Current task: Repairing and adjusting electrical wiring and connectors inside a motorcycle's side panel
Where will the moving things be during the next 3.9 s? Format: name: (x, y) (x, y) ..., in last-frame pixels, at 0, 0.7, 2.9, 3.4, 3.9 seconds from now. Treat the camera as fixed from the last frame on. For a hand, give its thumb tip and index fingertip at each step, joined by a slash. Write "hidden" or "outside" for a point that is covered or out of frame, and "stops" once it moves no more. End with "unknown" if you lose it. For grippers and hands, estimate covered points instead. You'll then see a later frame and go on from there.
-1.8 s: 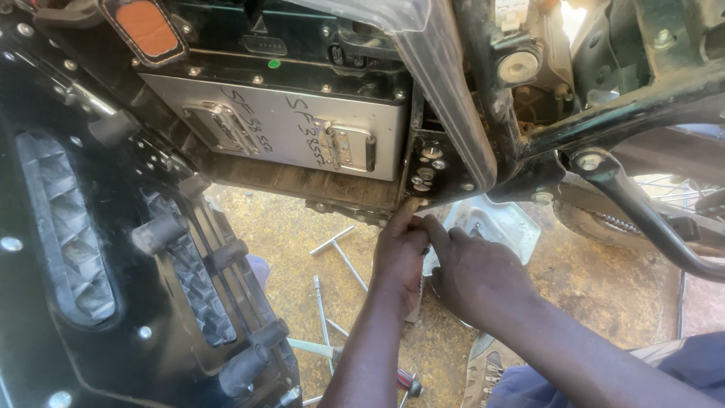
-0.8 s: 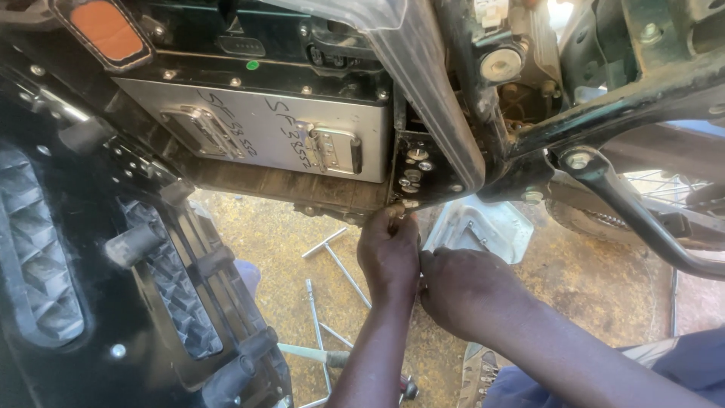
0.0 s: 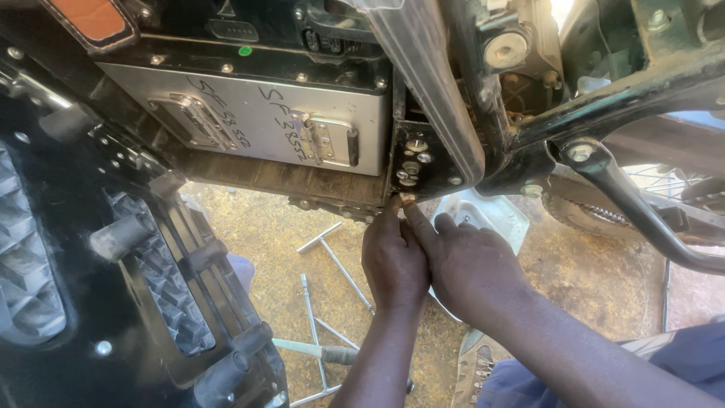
left hand: (401, 218)/(402, 199) (399, 217)/(406, 197) (461, 217)/(458, 210) unknown
right hand: (442, 257)/(422, 214) (432, 250)/(425, 217) (523, 39)/outside outside outside

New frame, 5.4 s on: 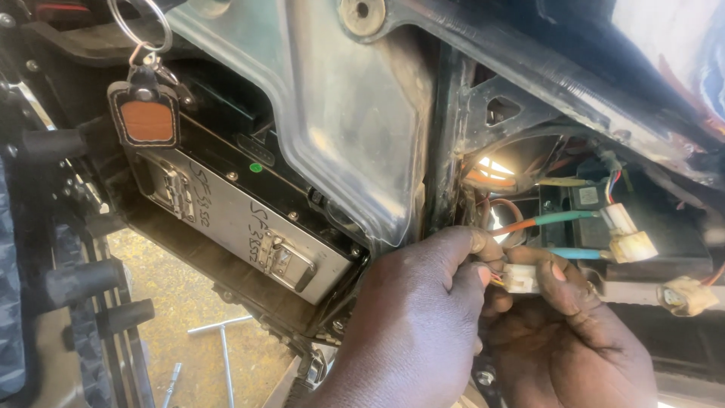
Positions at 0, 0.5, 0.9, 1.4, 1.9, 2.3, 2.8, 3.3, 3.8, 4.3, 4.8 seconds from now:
white plastic connector with red, yellow and black wires: (520, 278) (507, 290) hidden hidden hidden hidden (527, 295) (506, 299) (472, 269) stops
left hand: (468, 269)/(499, 273) (464, 273)/(509, 267) (467, 270)/(475, 219) (470, 277)/(479, 237) (474, 274)/(487, 253) (475, 268)/(482, 254) (479, 273)/(505, 267) (519, 269)/(514, 279) (489, 298)/(516, 279) (479, 289)/(505, 249) (466, 285)/(500, 252)
right hand: (551, 270)/(516, 252) (521, 277)/(497, 252) (501, 279)/(496, 253) (502, 280)/(506, 263) (501, 278)/(499, 264) (500, 280)/(498, 280) (537, 279)/(514, 256) (526, 277)/(501, 258) (519, 261)/(494, 247) (518, 260)/(503, 237) (526, 263)/(513, 211)

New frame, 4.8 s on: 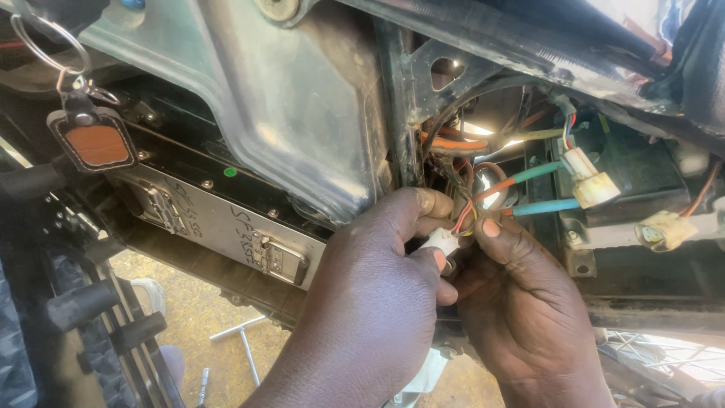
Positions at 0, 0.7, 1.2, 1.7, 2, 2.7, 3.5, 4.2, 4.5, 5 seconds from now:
white plastic connector with red, yellow and black wires: (441, 244) (438, 244) (437, 248) (442, 249) (442, 247) (444, 246) (423, 226) (447, 237) (480, 234) (479, 242)
left hand: (430, 258)/(464, 220) (427, 254)/(459, 222) (432, 260)/(468, 232) (440, 258)/(477, 231) (433, 259)/(473, 230) (438, 260)/(469, 232) (459, 222)/(460, 235) (458, 252)/(458, 261) (472, 237)/(491, 242) (461, 262)/(466, 225)
right hand: (487, 226)/(476, 176) (483, 227)/(451, 228) (461, 236)/(459, 229) (484, 228)/(459, 235) (482, 227)/(462, 231) (479, 226)/(475, 221) (460, 236)/(471, 243) (448, 250)/(472, 210) (466, 238)/(464, 192) (462, 249)/(450, 206)

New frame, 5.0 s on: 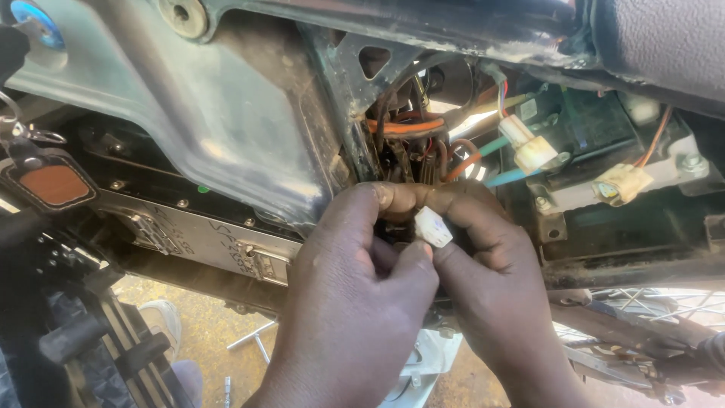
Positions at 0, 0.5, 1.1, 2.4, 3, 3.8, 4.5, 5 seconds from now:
white plastic connector with red, yellow and black wires: (432, 227) (406, 241) (410, 241) (440, 222) (425, 236) (396, 250) (390, 243) (386, 244)
left hand: (414, 250)/(418, 212) (400, 255)/(407, 220) (404, 264)/(411, 236) (447, 246)/(440, 223) (415, 262)/(428, 236) (399, 258)/(392, 255) (390, 270)/(401, 241) (383, 263)/(398, 240)
right hand: (417, 236)/(401, 195) (425, 242)/(409, 194) (423, 216)/(403, 205) (458, 222)/(413, 192) (448, 231)/(413, 215) (416, 239)/(408, 245) (424, 240)/(443, 278) (404, 252)/(406, 245)

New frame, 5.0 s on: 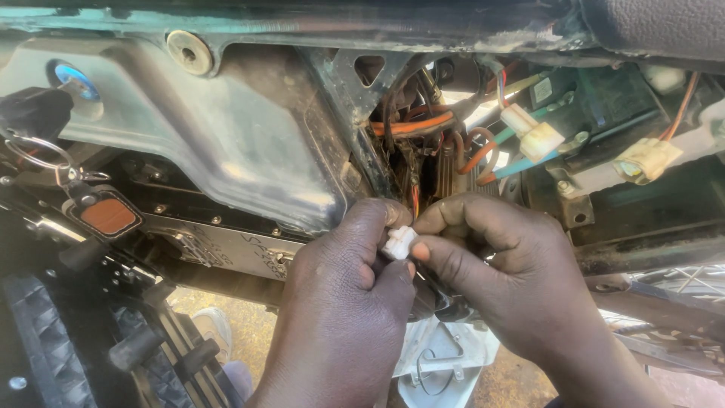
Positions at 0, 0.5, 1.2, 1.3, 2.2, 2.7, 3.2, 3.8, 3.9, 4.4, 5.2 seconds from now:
white plastic connector with red, yellow and black wires: (399, 243) (402, 243) (403, 249) (404, 250) (400, 242) (407, 242) (408, 238) (407, 243) (402, 238) (401, 242) (419, 239)
left hand: (396, 262)/(411, 238) (401, 264)/(407, 232) (397, 263)/(397, 256) (396, 265)/(396, 257) (384, 268)/(407, 218) (397, 264)/(411, 215) (387, 273)/(410, 207) (402, 268)/(409, 216) (396, 267)/(407, 224) (394, 267)/(402, 212) (427, 275)/(428, 216)
right hand: (417, 249)/(419, 242) (425, 235)/(419, 242) (426, 248)/(427, 251) (429, 251)/(430, 253) (419, 246)/(413, 254) (435, 251)/(427, 250) (430, 252)/(425, 255) (424, 246)/(432, 251) (420, 246)/(424, 243) (429, 249)/(428, 258) (431, 244)/(414, 238)

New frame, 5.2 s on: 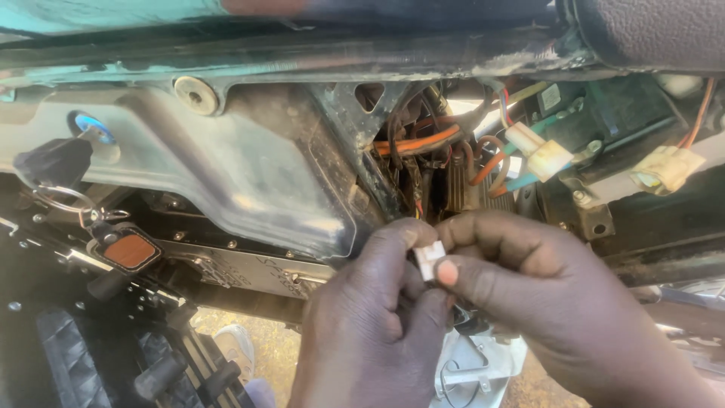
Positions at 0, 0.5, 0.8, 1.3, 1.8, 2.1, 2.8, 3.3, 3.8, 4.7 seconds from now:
white plastic connector with red, yellow and black wires: (429, 260) (427, 251) (422, 261) (422, 264) (423, 259) (433, 256) (456, 258) (422, 260) (409, 250) (493, 161)
left hand: (439, 298)/(437, 236) (438, 274)/(421, 252) (418, 262)/(417, 257) (414, 261)/(417, 262) (435, 288)/(415, 256) (434, 280)/(422, 249) (454, 297)/(439, 253) (448, 286)/(414, 236) (439, 262)/(415, 268) (446, 277)/(442, 257)
right hand: (441, 264)/(424, 257) (450, 260)/(427, 234) (437, 261)/(417, 245) (436, 254)/(425, 267) (440, 271)/(422, 243) (437, 264)/(425, 254) (461, 232)/(436, 254) (434, 258)/(403, 252) (422, 270)/(408, 229) (478, 191)/(484, 155)

